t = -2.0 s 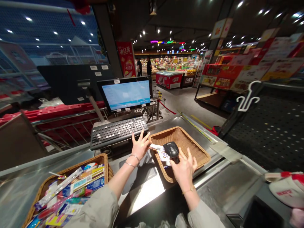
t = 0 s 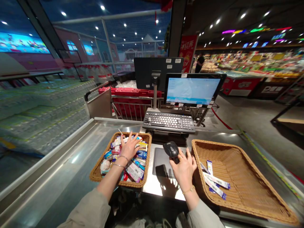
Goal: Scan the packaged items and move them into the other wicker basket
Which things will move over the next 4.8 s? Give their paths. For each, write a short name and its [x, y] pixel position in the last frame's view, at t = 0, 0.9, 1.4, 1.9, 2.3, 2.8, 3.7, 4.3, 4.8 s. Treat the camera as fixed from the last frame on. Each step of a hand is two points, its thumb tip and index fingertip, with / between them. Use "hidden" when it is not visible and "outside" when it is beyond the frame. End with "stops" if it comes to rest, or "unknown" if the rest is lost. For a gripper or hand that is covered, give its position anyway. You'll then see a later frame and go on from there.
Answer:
black handheld barcode scanner: [171, 151] [162, 149] [162, 149] [163, 149] [164, 150] [166, 149] [167, 149] [167, 149] [172, 149]
pink candy tube with green end: hidden hidden hidden [128, 148] [133, 144] [142, 141] [153, 141] [155, 140] [157, 139]
left hand: [140, 147]/[141, 141] [119, 151]/[121, 147] [119, 151]/[122, 149] [122, 147]/[123, 144] [125, 145]/[127, 142] [136, 143]/[137, 140] [147, 142]/[147, 140] [150, 142]/[150, 140] [153, 141]/[153, 139]
right hand: [173, 159]/[173, 155] [163, 156]/[163, 154] [163, 156]/[164, 153] [165, 157]/[165, 155] [166, 157]/[167, 155] [168, 158]/[168, 155] [169, 158]/[169, 155] [171, 158]/[170, 154] [174, 158]/[174, 154]

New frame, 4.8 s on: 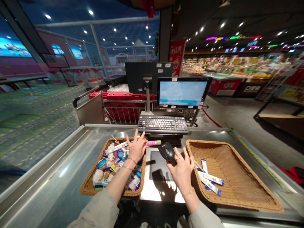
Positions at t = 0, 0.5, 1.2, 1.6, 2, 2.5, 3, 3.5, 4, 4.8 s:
black handheld barcode scanner: [167, 152] [177, 153] [198, 160] [211, 163] [223, 168] [234, 173] [211, 160] [182, 153] [169, 153] [163, 154]
pink candy tube with green end: [152, 143] [161, 142] [180, 144] [190, 146] [199, 149] [205, 160] stops
left hand: [148, 145]/[148, 143] [157, 144]/[157, 142] [176, 145]/[176, 142] [187, 146]/[186, 144] [195, 148]/[195, 146] [204, 151]/[211, 148] [186, 148]/[188, 141] unknown
right hand: [170, 161]/[170, 157] [180, 163]/[180, 158] [200, 169]/[202, 164] [212, 173]/[214, 168] [224, 177]/[226, 174] [236, 184]/[237, 179] [213, 170]/[214, 165] [184, 162]/[185, 158] [173, 162]/[172, 158] [166, 163]/[166, 159]

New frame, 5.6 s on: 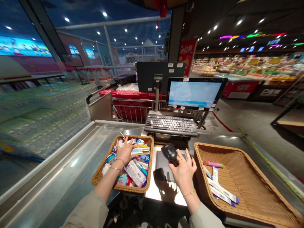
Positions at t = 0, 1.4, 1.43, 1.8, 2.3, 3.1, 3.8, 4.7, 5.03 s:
black handheld barcode scanner: [170, 154] [172, 155] [173, 155] [174, 157] [173, 157] [179, 156] [200, 162] [235, 179] [249, 187]
flat white and yellow box: [140, 151] [160, 146] [160, 146] [163, 146] [164, 146] [168, 144] [187, 146] [215, 159] [227, 166]
left hand: [137, 153]/[135, 149] [153, 147]/[154, 143] [154, 147]/[154, 143] [156, 147]/[157, 142] [157, 146]/[157, 142] [160, 144]/[161, 140] [180, 145]/[179, 141] [205, 155]/[205, 150] [218, 161]/[220, 155]
right hand: [173, 162]/[172, 159] [177, 165]/[176, 162] [177, 165]/[176, 162] [178, 167]/[176, 163] [179, 168]/[176, 163] [184, 167]/[182, 163] [204, 174]/[204, 165] [237, 190]/[239, 185] [251, 199]/[253, 194]

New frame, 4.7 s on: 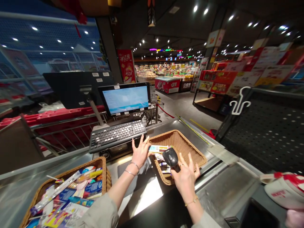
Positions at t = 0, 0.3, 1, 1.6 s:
black handheld barcode scanner: [171, 158] [179, 159] [174, 156] [150, 158]
flat white and yellow box: [158, 149] [167, 150] hidden hidden
left hand: [151, 150]/[151, 146] [161, 150]/[161, 144] [159, 151]/[157, 139] [136, 156]/[133, 144]
right hand: [173, 166]/[174, 161] [181, 167]/[182, 162] [175, 164]/[177, 159] [153, 165]/[154, 159]

